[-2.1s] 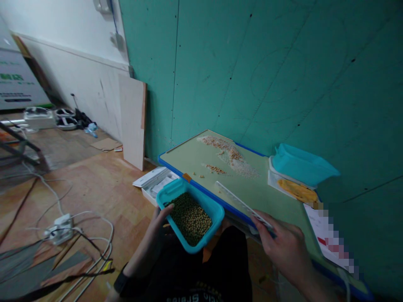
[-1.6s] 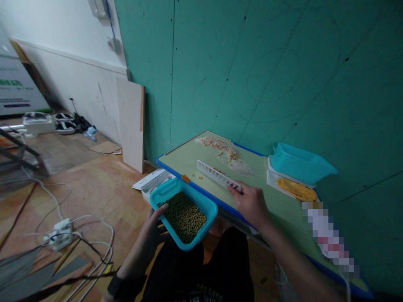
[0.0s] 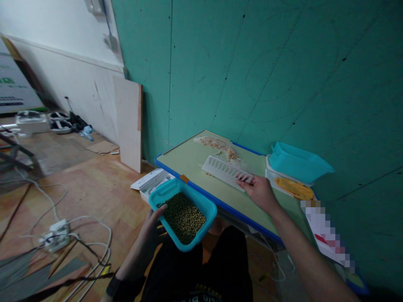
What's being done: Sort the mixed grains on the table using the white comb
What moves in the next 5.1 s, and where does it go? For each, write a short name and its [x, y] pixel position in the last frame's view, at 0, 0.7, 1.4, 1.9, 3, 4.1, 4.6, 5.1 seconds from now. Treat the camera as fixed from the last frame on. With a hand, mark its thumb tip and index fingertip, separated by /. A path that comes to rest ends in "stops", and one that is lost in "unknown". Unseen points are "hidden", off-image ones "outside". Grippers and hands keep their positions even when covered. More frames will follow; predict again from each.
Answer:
white slotted plastic comb: [227, 173] [222, 181] [219, 160] [218, 161] [212, 166] [223, 174] [253, 199] [237, 189]
teal plastic basket of beans: hidden [184, 215] [184, 215] [184, 215] [184, 215] [186, 216] [194, 221] [191, 219]
right hand: [237, 180]/[234, 179] [233, 189]/[230, 189] [228, 167]/[227, 168] [226, 167]/[225, 167] [222, 173]/[220, 172] [235, 182]/[233, 180] [266, 209]/[263, 209] [248, 200]/[243, 199]

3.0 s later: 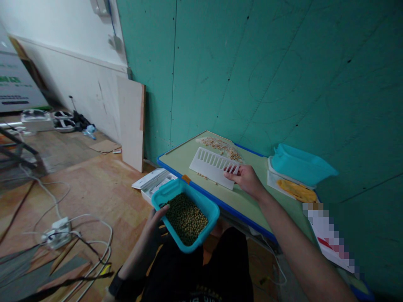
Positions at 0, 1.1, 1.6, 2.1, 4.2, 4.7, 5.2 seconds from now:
white slotted plastic comb: [215, 167] [225, 175] [256, 200] [239, 190] [226, 168] [223, 173] [229, 177]
teal plastic basket of beans: [185, 215] [188, 216] [195, 221] [193, 220] hidden hidden hidden
left hand: [170, 205]/[169, 202] [171, 204]/[171, 202] [177, 207]/[175, 204] [177, 205]/[173, 202] unknown
right hand: [224, 174]/[222, 173] [237, 182]/[235, 181] [269, 211]/[265, 210] [250, 201]/[245, 200] [235, 176]/[234, 174] [233, 180]/[232, 181] [239, 186]/[237, 186]

